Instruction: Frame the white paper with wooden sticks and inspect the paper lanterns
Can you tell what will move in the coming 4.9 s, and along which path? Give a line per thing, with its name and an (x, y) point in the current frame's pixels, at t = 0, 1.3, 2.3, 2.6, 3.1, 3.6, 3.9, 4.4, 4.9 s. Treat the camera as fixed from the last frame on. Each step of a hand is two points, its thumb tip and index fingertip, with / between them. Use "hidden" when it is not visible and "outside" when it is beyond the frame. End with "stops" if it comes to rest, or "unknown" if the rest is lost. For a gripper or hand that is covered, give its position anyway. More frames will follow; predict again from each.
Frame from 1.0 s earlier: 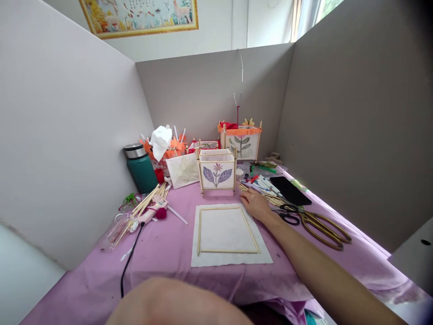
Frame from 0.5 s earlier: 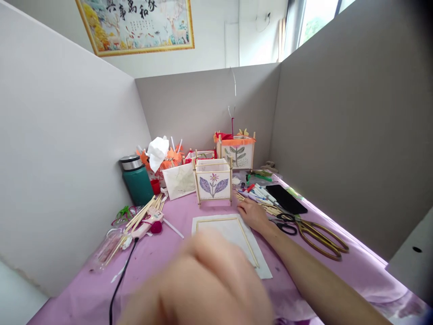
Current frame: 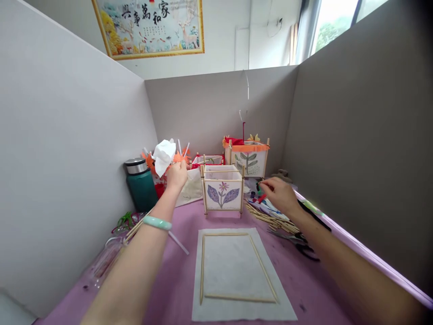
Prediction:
paper lantern with red fringe: (208, 162) (198, 158) (200, 115) (213, 114) (274, 134) (315, 168) (269, 187) (293, 209) (346, 245)
left hand: (185, 162)/(190, 169) (189, 175)/(191, 178) (179, 172)/(182, 169) (181, 167)/(184, 166) (210, 152)/(214, 158) (224, 172)/(233, 172) (212, 180)/(216, 177) (218, 195)/(223, 192) (242, 210)/(247, 210)
right hand: (261, 184)/(259, 186) (213, 153)/(213, 157) (225, 135)/(219, 135) (243, 141)/(235, 138) (305, 183)/(293, 173) (395, 217)/(364, 197) outside outside/(404, 170) outside/(400, 218)

